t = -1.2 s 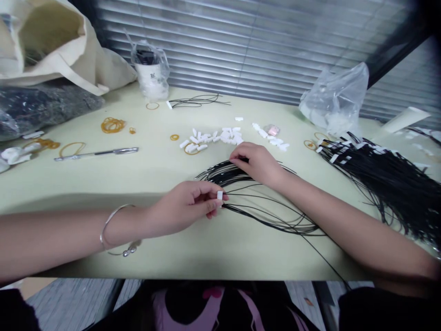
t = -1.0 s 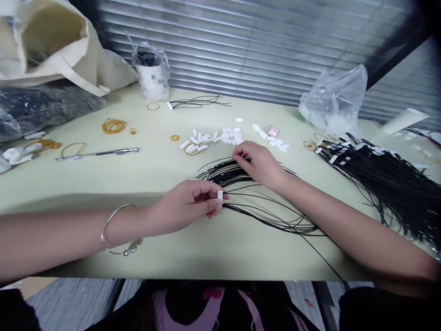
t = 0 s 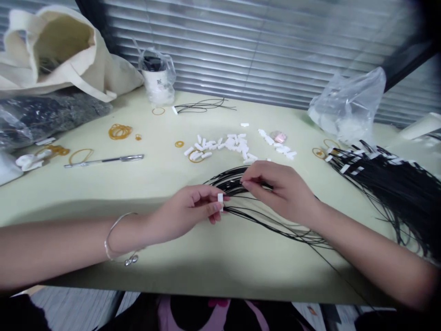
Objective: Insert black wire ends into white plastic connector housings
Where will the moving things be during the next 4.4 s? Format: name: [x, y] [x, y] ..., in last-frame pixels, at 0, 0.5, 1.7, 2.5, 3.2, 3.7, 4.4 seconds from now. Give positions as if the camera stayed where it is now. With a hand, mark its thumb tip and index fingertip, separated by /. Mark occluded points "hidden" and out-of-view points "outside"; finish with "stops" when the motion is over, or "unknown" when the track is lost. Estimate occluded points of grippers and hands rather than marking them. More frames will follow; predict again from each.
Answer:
white plastic connector housing: [220, 200] [226, 202] [224, 211] [225, 208] [225, 209] [224, 210] [228, 212]
thin black wire: [272, 190] [292, 210] [284, 225] [283, 222] [283, 222] [282, 221] hidden
left hand: [225, 203]/[228, 202] [232, 208]/[230, 201] [230, 216]/[230, 206] [230, 212]/[231, 205] [229, 212]/[229, 205] [230, 214]/[230, 207] [232, 216]/[232, 210]
right hand: [248, 186]/[247, 190] [246, 202]/[242, 208] [241, 211]/[237, 216] [248, 210]/[246, 214] [246, 207]/[244, 213] [238, 212]/[236, 216] [278, 138]/[278, 136]

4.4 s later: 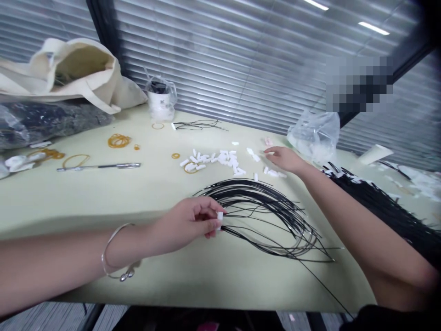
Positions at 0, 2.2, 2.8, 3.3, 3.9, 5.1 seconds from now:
white plastic connector housing: [220, 219] [224, 243] [219, 229] [218, 226] [218, 228] [222, 240]
thin black wire: hidden hidden [275, 218] [282, 238] [278, 238] hidden
left hand: [224, 222]/[223, 218] [228, 251]/[228, 243] [226, 232]/[227, 228] [223, 228]/[225, 224] [223, 230]/[224, 225] [229, 242]/[226, 238]
right hand: [264, 157]/[264, 156] [276, 182]/[271, 173] [248, 211]/[245, 214] [246, 244]/[243, 246] [240, 242]/[244, 256] [232, 188]/[230, 190]

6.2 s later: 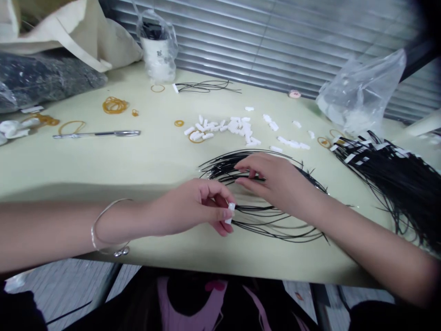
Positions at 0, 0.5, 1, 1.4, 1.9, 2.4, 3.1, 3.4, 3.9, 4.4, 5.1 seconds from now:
white plastic connector housing: [230, 212] [226, 194] [226, 195] [227, 196] [227, 199] [230, 205] [225, 193] [225, 193] [226, 195] [223, 194] hidden
thin black wire: hidden [302, 195] [293, 190] [292, 191] hidden hidden hidden hidden hidden hidden hidden
left hand: [236, 215]/[234, 211] [231, 194]/[232, 188] [230, 195]/[231, 190] [232, 197]/[231, 190] [237, 200]/[234, 197] [237, 205]/[232, 203] [231, 193]/[230, 190] [231, 192]/[230, 190] [233, 195]/[230, 191] [230, 195]/[228, 193] [218, 156]/[221, 151]
right hand: [240, 181]/[236, 172] [268, 191]/[265, 194] [257, 204]/[254, 209] [255, 207]/[255, 215] [251, 176]/[247, 175] [236, 152]/[236, 155] [255, 199]/[257, 207] [257, 204]/[256, 211] [258, 209]/[255, 216] [243, 208]/[241, 214] unknown

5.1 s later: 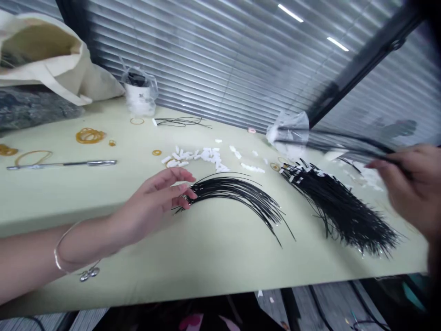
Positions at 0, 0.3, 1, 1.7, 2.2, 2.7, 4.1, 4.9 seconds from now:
white plastic connector housing: hidden hidden [256, 169] [209, 188] [201, 210] hidden [194, 210] [197, 218]
left hand: [190, 183]/[194, 179] [195, 194]/[175, 226] [202, 235]/[209, 235] [198, 190]/[201, 199] [203, 211]/[205, 212] outside [200, 208]/[200, 209] [204, 218]/[203, 217]

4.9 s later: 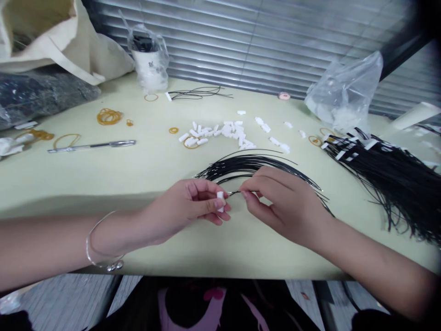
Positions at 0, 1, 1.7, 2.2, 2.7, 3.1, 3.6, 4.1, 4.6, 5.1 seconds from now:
white plastic connector housing: [220, 201] [219, 207] [214, 184] [220, 198] [219, 200] [219, 199] [219, 200] [219, 203] [214, 182] [215, 186]
thin black wire: [276, 188] [269, 191] hidden hidden hidden hidden hidden hidden hidden [263, 166]
thin black wire: hidden hidden [264, 190] [273, 193] [273, 193] [271, 193] [270, 194] [270, 196] [267, 181] [263, 166]
left hand: [228, 202]/[226, 200] [230, 209]/[227, 211] [220, 184]/[220, 183] [228, 201]/[223, 199] [227, 203]/[220, 203] [227, 201]/[222, 201] [228, 202]/[221, 201] [230, 206]/[222, 203] [221, 182]/[215, 183] [220, 186]/[216, 184]
right hand: [248, 193]/[243, 196] [234, 199]/[232, 206] [239, 199]/[237, 202] [245, 193]/[240, 193] [243, 194]/[240, 197] [245, 196]/[240, 198] [245, 195]/[240, 199] [241, 197]/[237, 202] [241, 196]/[241, 196] [238, 186]/[235, 186]

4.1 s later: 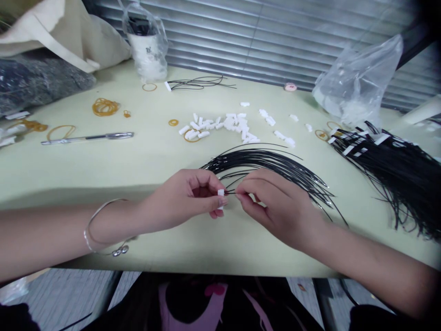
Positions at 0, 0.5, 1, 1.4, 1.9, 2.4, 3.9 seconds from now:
white plastic connector housing: [220, 199] [216, 177] [217, 181] [220, 190] [221, 195] [221, 198] [220, 187]
thin black wire: hidden hidden [269, 160] [280, 161] [272, 162] [264, 167] hidden
thin black wire: [276, 192] [273, 177] [269, 160] [280, 163] [274, 165] [266, 168] hidden
left hand: [232, 202]/[225, 199] [223, 177]/[218, 178] [222, 181]/[218, 180] [228, 192]/[224, 190] [229, 198]/[224, 195] [229, 201]/[226, 200] [226, 187]/[222, 185]
right hand: [244, 193]/[240, 198] [244, 192]/[244, 192] [241, 182]/[237, 182] [251, 187]/[247, 185] [249, 190]/[248, 193] [241, 192]/[239, 197] [247, 189]/[241, 192]

